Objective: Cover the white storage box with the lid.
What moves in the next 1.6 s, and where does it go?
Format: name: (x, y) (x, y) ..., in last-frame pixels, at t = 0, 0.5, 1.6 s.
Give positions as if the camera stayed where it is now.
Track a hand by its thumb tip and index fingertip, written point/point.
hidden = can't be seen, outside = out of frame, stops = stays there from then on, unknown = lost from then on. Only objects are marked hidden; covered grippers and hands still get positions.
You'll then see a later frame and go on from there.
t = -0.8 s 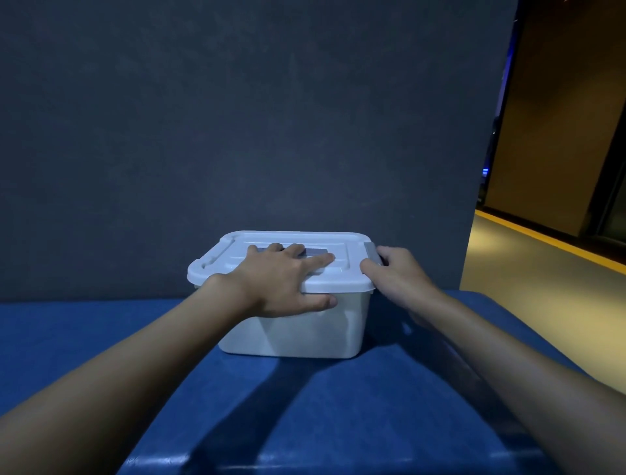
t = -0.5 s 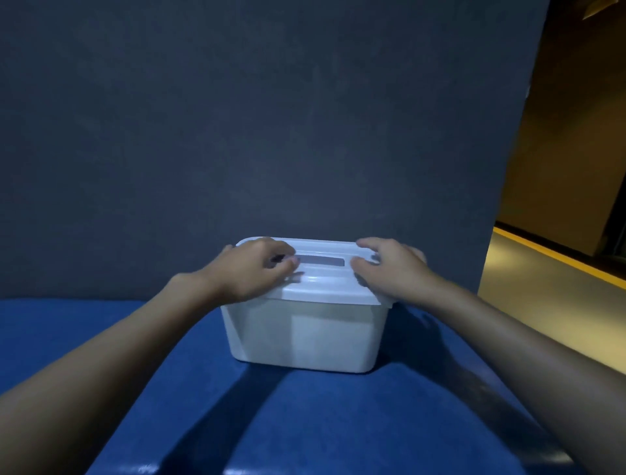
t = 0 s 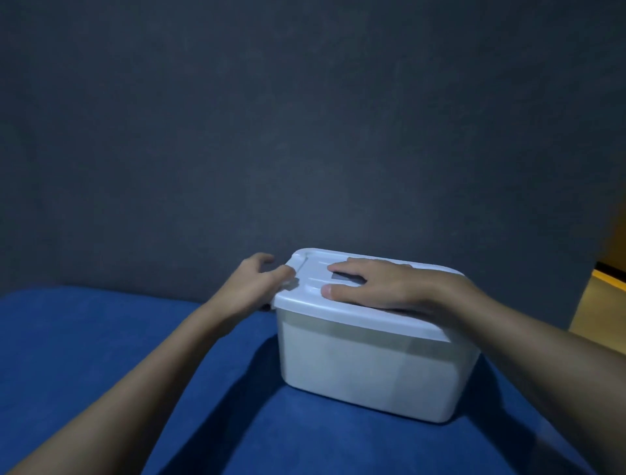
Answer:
white storage box lid: (374, 287) (376, 289) (234, 279)
left hand: (293, 272)/(278, 263) (291, 278)/(267, 247) (169, 272)/(171, 280)
right hand: (322, 286)/(327, 265) (322, 291)/(325, 267) (218, 309)/(263, 279)

